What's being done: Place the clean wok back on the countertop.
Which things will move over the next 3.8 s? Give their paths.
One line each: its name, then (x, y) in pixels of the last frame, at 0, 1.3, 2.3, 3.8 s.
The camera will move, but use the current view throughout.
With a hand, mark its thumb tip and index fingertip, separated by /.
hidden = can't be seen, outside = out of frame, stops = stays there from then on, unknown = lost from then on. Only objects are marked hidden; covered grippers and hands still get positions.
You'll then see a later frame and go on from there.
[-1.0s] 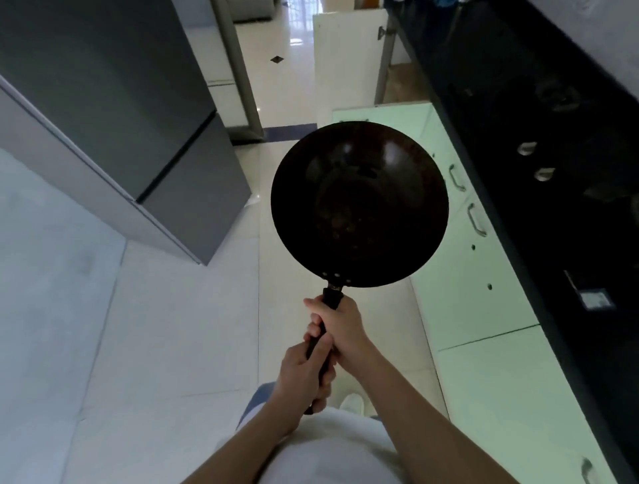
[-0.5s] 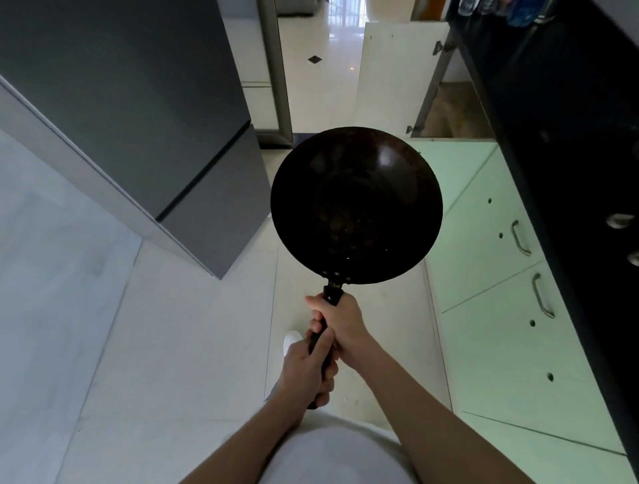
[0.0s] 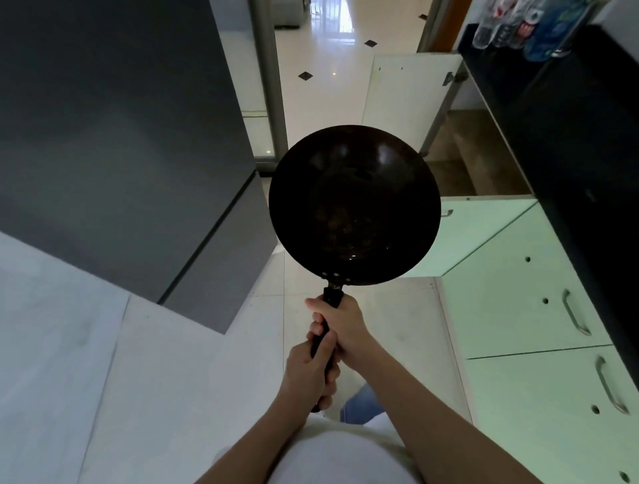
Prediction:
black wok with long handle: (354, 209) (415, 62) (540, 55) (618, 70)
left hand: (333, 333)/(333, 363) (376, 120)/(373, 130) (463, 76)/(451, 82) (540, 72)/(526, 83)
right hand: (306, 306)/(318, 309) (367, 112)/(372, 112) (466, 76)/(466, 76) (548, 71)/(540, 84)

